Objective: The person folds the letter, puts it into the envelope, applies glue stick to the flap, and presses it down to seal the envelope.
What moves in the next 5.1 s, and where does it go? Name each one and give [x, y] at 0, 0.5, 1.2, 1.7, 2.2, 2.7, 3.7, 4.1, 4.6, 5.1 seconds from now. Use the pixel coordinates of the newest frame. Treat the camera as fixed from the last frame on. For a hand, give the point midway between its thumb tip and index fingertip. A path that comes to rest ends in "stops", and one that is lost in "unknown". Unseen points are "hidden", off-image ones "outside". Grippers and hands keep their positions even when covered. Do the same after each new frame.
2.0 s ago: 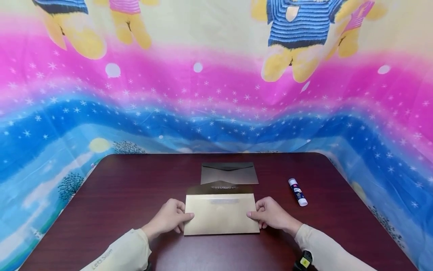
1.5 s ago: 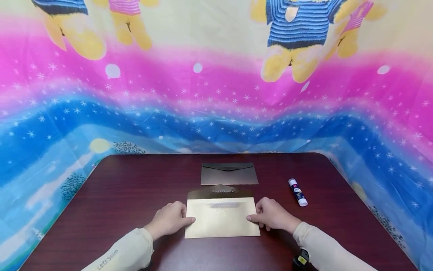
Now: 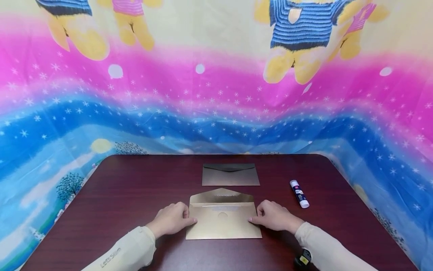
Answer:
blue and white glue stick: [299, 193] [299, 193] [298, 193] [298, 193] [278, 194] [246, 213] [234, 227] [233, 229] [233, 228] [233, 224]
clear plastic glue cap: [294, 183] [294, 183] [293, 183] [293, 183] [267, 187] [234, 213] hidden hidden hidden hidden
left hand: [193, 223] [199, 217] [221, 216] [235, 221] [236, 211] [232, 213] [226, 224] [226, 229] [226, 232] [220, 212]
right hand: [257, 222] [259, 215] [287, 189] [300, 193] [280, 196] [249, 213] [229, 236] [227, 237] [227, 237] [231, 229]

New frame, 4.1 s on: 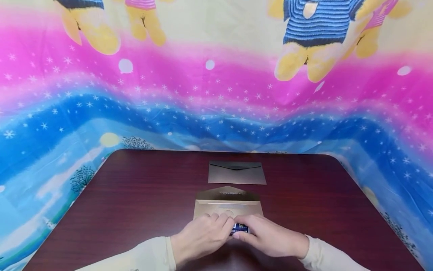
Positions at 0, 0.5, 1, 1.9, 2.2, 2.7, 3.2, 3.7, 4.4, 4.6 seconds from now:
blue and white glue stick: [240, 228] [240, 227] [240, 223] [248, 209] [248, 208] [249, 209] [252, 208] [242, 199] [228, 199] [229, 200]
clear plastic glue cap: hidden hidden hidden [175, 185] [169, 183] [166, 184] stops
left hand: [233, 228] [233, 230] [228, 210] [181, 189] [174, 187] [170, 187] [176, 180] [219, 196] [227, 195] [229, 196]
right hand: [234, 237] [234, 236] [238, 228] [245, 213] [246, 213] [247, 213] [249, 212] [244, 207] [239, 207] [240, 209]

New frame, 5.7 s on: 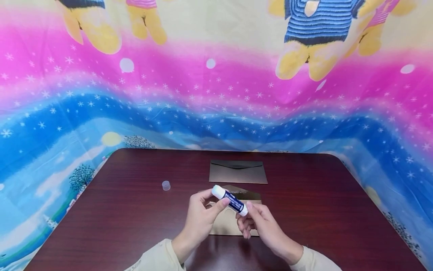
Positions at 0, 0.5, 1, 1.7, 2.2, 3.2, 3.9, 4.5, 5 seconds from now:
blue and white glue stick: [230, 200] [242, 197] [251, 190] [243, 191] [233, 194] [219, 196] [229, 198] [245, 196] [236, 192]
left hand: [231, 197] [233, 202] [212, 204] [206, 222] stops
right hand: [243, 211] [248, 195] [259, 187] [249, 189] [234, 193] [218, 198] [229, 199] [246, 198] [236, 193]

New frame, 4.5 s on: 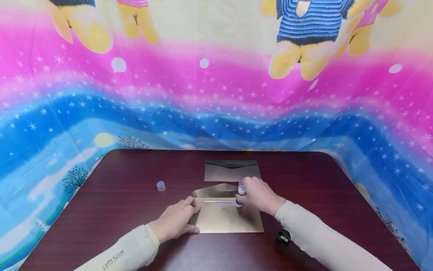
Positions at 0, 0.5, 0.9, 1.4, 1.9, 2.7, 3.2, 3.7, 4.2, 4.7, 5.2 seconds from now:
blue and white glue stick: [240, 196] [231, 192] [217, 194] [217, 196] [231, 196] [236, 194] [242, 182] [237, 182] [226, 187] [226, 207] [230, 214]
left hand: [201, 221] [201, 221] [201, 223] [201, 223] [201, 222] [201, 222] [201, 222] [203, 217] [222, 203] [229, 207] [234, 215]
right hand: [241, 198] [231, 193] [216, 195] [217, 197] [231, 197] [241, 198] [242, 184] [243, 182] [235, 191] [228, 223] [230, 230]

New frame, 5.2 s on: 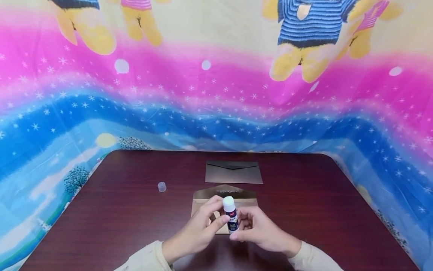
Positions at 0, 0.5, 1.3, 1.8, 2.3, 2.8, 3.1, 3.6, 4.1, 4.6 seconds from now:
blue and white glue stick: [231, 215] [230, 211] [227, 208] [227, 209] [225, 205] [224, 199] [232, 192] [238, 195] [238, 198] [239, 199]
left hand: [235, 216] [234, 210] [231, 208] [232, 210] [228, 202] [225, 202] [216, 200] [178, 180] [167, 183] [167, 189]
right hand: [231, 231] [228, 230] [230, 225] [229, 228] [230, 222] [233, 205] [241, 199] [249, 199] [249, 201] [249, 202]

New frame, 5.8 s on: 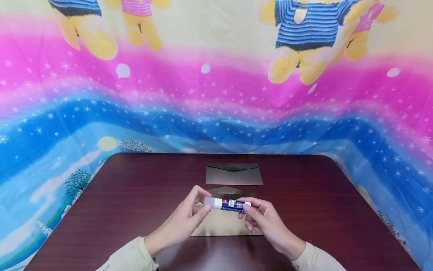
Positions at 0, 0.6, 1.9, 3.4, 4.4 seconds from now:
blue and white glue stick: [232, 205] [230, 220] [225, 229] [283, 190] [297, 183]
clear plastic glue cap: [209, 202] [212, 218] [215, 218] [278, 178] [292, 174]
left hand: [213, 203] [216, 221] [220, 219] [225, 225] [226, 229]
right hand: [241, 205] [238, 223] [231, 239] [284, 193] [300, 187]

